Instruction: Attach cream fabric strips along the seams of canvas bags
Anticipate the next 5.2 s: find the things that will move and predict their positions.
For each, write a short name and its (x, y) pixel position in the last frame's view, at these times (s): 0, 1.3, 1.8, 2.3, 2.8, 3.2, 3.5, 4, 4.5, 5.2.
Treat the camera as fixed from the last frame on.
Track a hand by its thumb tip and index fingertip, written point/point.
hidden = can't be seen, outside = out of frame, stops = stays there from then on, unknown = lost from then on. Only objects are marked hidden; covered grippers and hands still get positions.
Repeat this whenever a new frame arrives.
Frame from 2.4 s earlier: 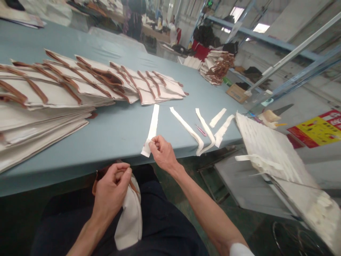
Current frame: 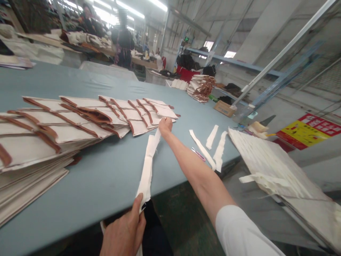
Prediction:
canvas bag with brown trim: (139, 249) hidden outside outside outside outside outside outside hidden hidden
cream fabric strip: (149, 160) outside outside outside outside outside outside outside hidden outside
right hand: (161, 115)/(164, 116) outside/(92, 247) outside outside outside outside outside outside outside outside

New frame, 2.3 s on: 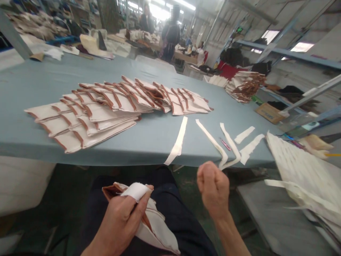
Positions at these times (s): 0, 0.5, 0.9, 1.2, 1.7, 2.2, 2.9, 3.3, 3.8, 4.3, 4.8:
canvas bag with brown trim: (152, 224) (155, 229) (152, 229) (148, 223) (135, 217) (142, 197) (140, 198) (136, 196) (135, 195) (136, 197) (140, 199)
cream fabric strip: (137, 191) (141, 185) (139, 181) (146, 177) (147, 181) (151, 192) (148, 184) (145, 181) (145, 183) (142, 188) (141, 190)
left hand: (147, 194)/(153, 192) (148, 200)/(151, 215) (146, 198)/(150, 212) (143, 201)/(146, 204) (134, 212)/(131, 224) (143, 190)/(146, 194) (138, 185)/(145, 186) (134, 185)/(141, 185) (139, 184)/(138, 187) (134, 185)/(135, 192) (133, 187)/(137, 196)
right hand: (201, 161)/(195, 174) (138, 190)/(140, 196) (135, 183)/(135, 194) (143, 169)/(140, 181) (147, 176)/(145, 187) (153, 185)/(153, 195) (146, 174)/(148, 184) (141, 172)/(142, 179) (139, 173)/(140, 179) (140, 178)/(140, 184) (139, 183)/(143, 186)

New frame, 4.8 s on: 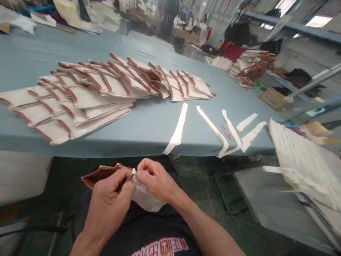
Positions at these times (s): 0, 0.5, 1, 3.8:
canvas bag with brown trim: (137, 192) (137, 196) (128, 224) (136, 212)
cream fabric strip: (139, 182) (136, 182) (140, 216) hidden
left hand: (129, 180)/(134, 188) (124, 178)/(129, 189) (122, 192)/(129, 197) unknown
right hand: (135, 176)/(140, 178) (137, 166)/(140, 171) (117, 206)/(135, 184) (131, 215)/(158, 186)

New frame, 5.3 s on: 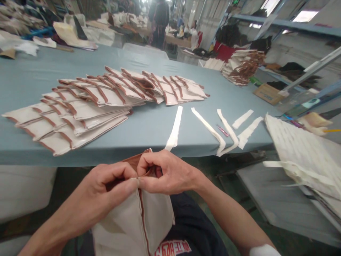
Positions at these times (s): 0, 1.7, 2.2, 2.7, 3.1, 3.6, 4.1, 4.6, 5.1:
canvas bag with brown trim: (136, 217) (138, 218) (138, 220) (140, 223) (124, 230) (126, 218) (132, 225) (140, 225) (145, 214)
left hand: (137, 179)/(128, 196) (109, 195)/(137, 186) (118, 192)/(126, 191) (126, 197)/(113, 217) (122, 192)/(97, 215) (116, 186)/(101, 210) unknown
right hand: (134, 187)/(145, 182) (129, 183)/(136, 184) (141, 191)/(143, 188) (136, 204)/(144, 200) (110, 214)/(134, 197) (138, 171)/(147, 175) (136, 201)/(144, 199) (128, 200)/(143, 194) (137, 186)/(145, 184)

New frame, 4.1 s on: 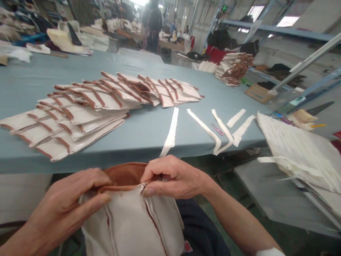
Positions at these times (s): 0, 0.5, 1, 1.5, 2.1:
canvas bag with brown trim: (133, 220) (141, 221) (145, 211) (145, 213) (136, 221)
right hand: (137, 198)/(143, 196) (128, 197)/(142, 191) (137, 185)/(144, 183) (138, 181)/(144, 180) (127, 187)/(135, 184)

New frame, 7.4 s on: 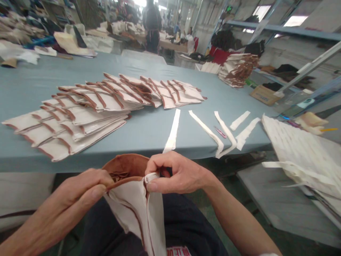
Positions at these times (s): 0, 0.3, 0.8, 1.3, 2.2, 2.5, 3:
canvas bag with brown trim: (140, 206) (150, 223) (143, 215) (144, 214) (148, 215) (149, 212) (139, 210)
left hand: (107, 179)/(109, 198) (131, 191)/(129, 204) (134, 189)/(124, 206) (133, 188)/(128, 205) (136, 184)/(129, 203) (135, 183)/(127, 204) unknown
right hand: (143, 195)/(152, 186) (140, 199)/(143, 198) (137, 195)/(141, 191) (134, 200)/(141, 189) (135, 196)/(142, 186) (134, 202)/(141, 190) (128, 202)/(133, 194)

